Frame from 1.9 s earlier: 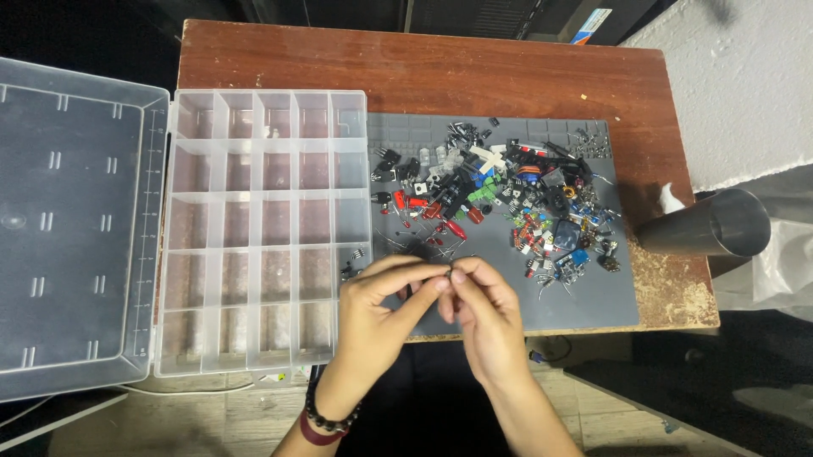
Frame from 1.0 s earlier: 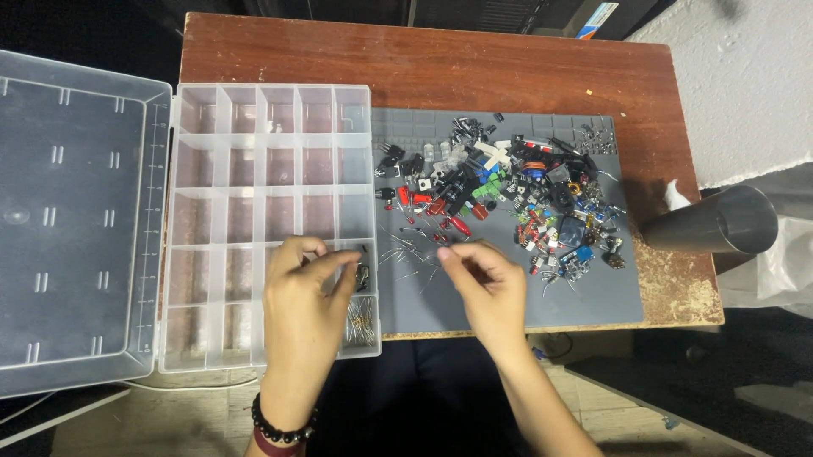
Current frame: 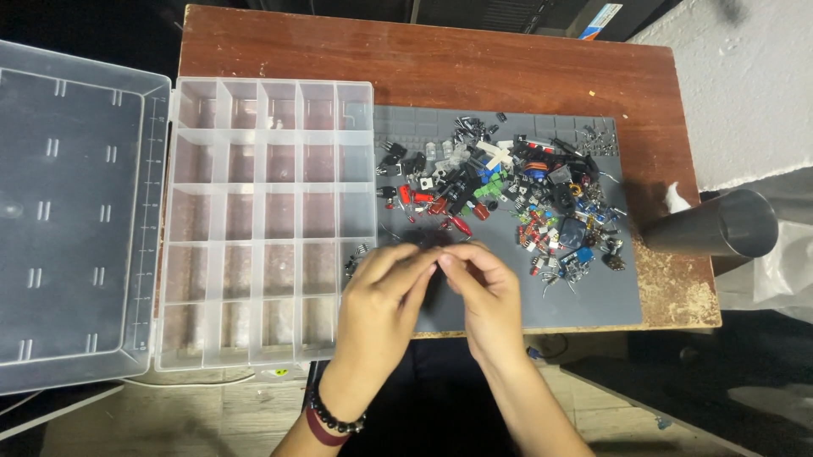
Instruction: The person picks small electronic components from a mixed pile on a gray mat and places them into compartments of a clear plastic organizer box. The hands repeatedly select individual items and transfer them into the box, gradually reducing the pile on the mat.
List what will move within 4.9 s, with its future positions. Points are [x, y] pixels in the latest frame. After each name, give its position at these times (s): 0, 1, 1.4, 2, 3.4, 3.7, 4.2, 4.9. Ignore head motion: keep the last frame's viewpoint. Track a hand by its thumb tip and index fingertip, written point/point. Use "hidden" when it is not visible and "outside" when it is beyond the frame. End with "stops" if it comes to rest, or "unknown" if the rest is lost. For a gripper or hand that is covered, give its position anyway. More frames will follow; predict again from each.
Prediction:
small black diode with wire leads: [438, 255] [451, 278] [444, 276] [454, 280] [374, 255] [375, 255] hidden hidden
small black diode with wire leads: hidden hidden hidden hidden hidden hidden [410, 224] [432, 231]
left hand: [428, 268]/[437, 249] [446, 281]/[452, 276] [441, 280]/[446, 278] [444, 285]/[452, 279] [364, 257]/[373, 254] [363, 255]/[372, 253] [378, 256]/[386, 253] [405, 253]/[406, 236]
right hand: [444, 258]/[441, 255] [455, 285]/[459, 275] [451, 282]/[452, 271] [452, 285]/[452, 292] [392, 259]/[388, 255] [384, 262]/[376, 260] [416, 229]/[417, 222] [442, 232]/[441, 231]

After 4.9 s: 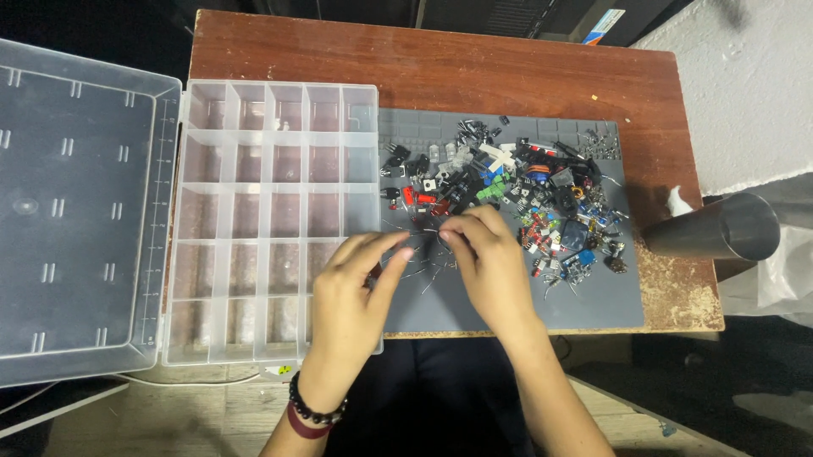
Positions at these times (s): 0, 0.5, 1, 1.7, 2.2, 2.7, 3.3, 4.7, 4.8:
small black diode with wire leads: [434, 231] [456, 268] [455, 270] [462, 274] [452, 273] [401, 266] [372, 248] hidden hidden
left hand: [408, 251]/[409, 235] [448, 270]/[447, 272] [444, 269]/[443, 272] [451, 279]/[455, 275] [446, 278]/[446, 276] [397, 273]/[399, 268] [378, 268]/[372, 257] [422, 273]/[421, 266] [425, 269]/[428, 262]
right hand: [444, 232]/[444, 231] [468, 270]/[461, 271] [470, 271]/[467, 276] [472, 269]/[464, 285] [458, 277]/[456, 277] [488, 276]/[471, 322] [475, 246]/[476, 247] [458, 237]/[456, 228] [463, 233]/[458, 227]

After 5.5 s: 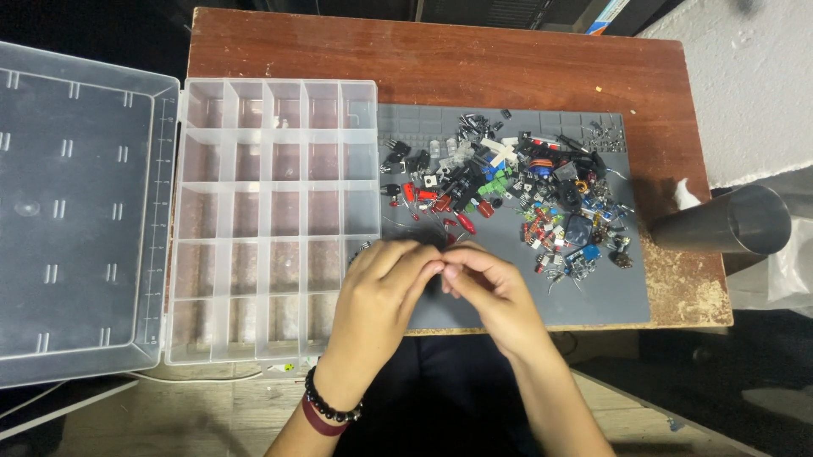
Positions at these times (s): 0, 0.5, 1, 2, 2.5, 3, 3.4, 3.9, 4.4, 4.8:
small black diode with wire leads: [442, 260] [442, 270] [442, 269] [448, 274] [448, 277] [447, 278] [423, 268] [371, 248] hidden hidden
left hand: [440, 263]/[441, 257] [440, 275]/[450, 265] [438, 266]/[434, 273] [441, 280]/[447, 273] [437, 278]/[442, 283] [440, 281]/[451, 272] [418, 276]/[418, 265] [363, 262]/[361, 252] [403, 270]/[407, 268] [410, 276]/[414, 271]
right hand: [447, 267]/[434, 270] [443, 273]/[438, 269] [448, 269]/[446, 264] [460, 277]/[457, 271] [458, 278]/[458, 274] [455, 280]/[455, 276] [459, 277]/[469, 277] [465, 266]/[469, 264] [398, 205]/[409, 205] [394, 201]/[410, 198]

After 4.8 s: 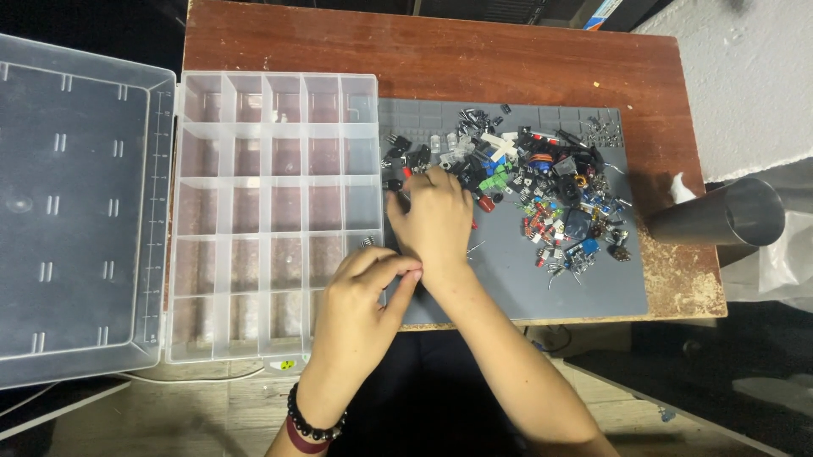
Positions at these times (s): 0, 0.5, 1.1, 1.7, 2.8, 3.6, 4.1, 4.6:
small black diode with wire leads: hidden [404, 188] [439, 226] [446, 249] [462, 255] [456, 254] [379, 244] hidden
left hand: [414, 272]/[417, 266] [413, 268]/[418, 265] [437, 241]/[438, 232] [444, 251]/[443, 255] [455, 254]/[461, 256] [450, 258]/[460, 251] [373, 250]/[372, 241] [371, 248]/[367, 248]
right hand: [393, 197]/[409, 193] [403, 195]/[411, 193] [445, 226]/[437, 230] [447, 255]/[446, 242] [465, 261]/[466, 253] [458, 260]/[443, 264] [476, 253]/[466, 252] [446, 257]/[446, 250]

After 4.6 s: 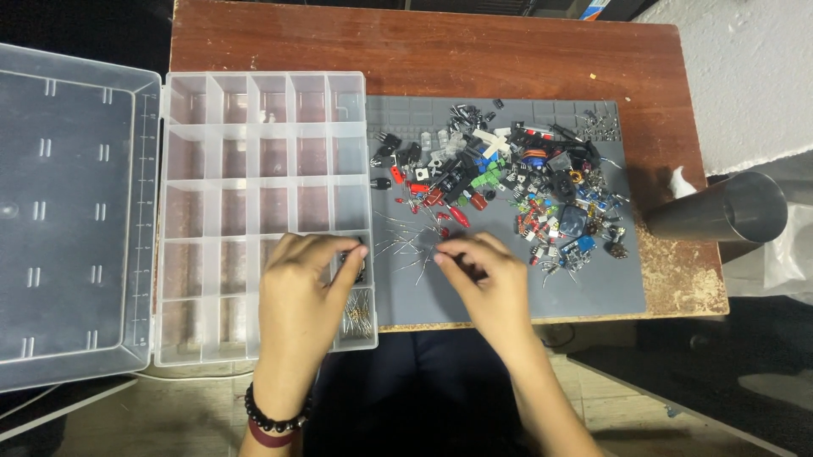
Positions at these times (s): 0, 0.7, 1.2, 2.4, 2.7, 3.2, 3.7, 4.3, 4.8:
tiny glass diode with long thin leads: hidden [405, 237] [402, 235] [439, 254] [433, 267] [429, 279] [438, 261] [446, 259] [451, 260]
left hand: [361, 249]/[357, 249] [373, 252]/[381, 231] [394, 247]/[404, 231] [432, 255]/[438, 247] [422, 268]/[428, 257] [419, 288]/[423, 274] [434, 268]/[434, 260] [442, 257]/[449, 253] [447, 259]/[452, 255]
right hand: [439, 257]/[439, 250] [410, 240]/[408, 235] [408, 243]/[403, 244] [446, 261]/[449, 244] [444, 276]/[444, 261] [439, 287]/[438, 276] [448, 266]/[443, 262] [452, 258]/[453, 256] [456, 263]/[457, 258]

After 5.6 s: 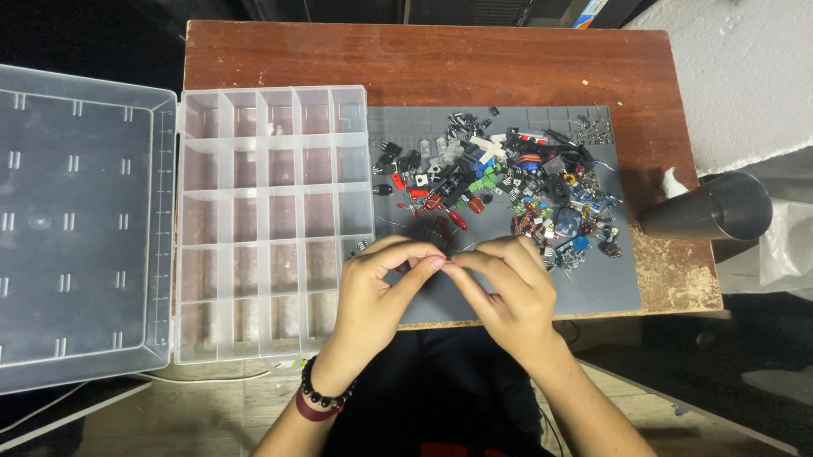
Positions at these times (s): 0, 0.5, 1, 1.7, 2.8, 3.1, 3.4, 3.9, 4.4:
left hand: [441, 260]/[443, 256] [442, 263]/[444, 259] [437, 265]/[443, 258] [439, 265]/[446, 260] [437, 269]/[449, 267] [429, 270]/[440, 268] [427, 266]/[435, 264] [442, 267]/[451, 265] [447, 274]/[449, 272]
right hand: [448, 260]/[453, 257] [452, 264]/[451, 265] [450, 267]/[448, 264] [451, 265]/[450, 265] [457, 266]/[454, 265] [457, 269]/[453, 269] [461, 265]/[458, 263] [455, 268]/[454, 266] [460, 271]/[467, 271]

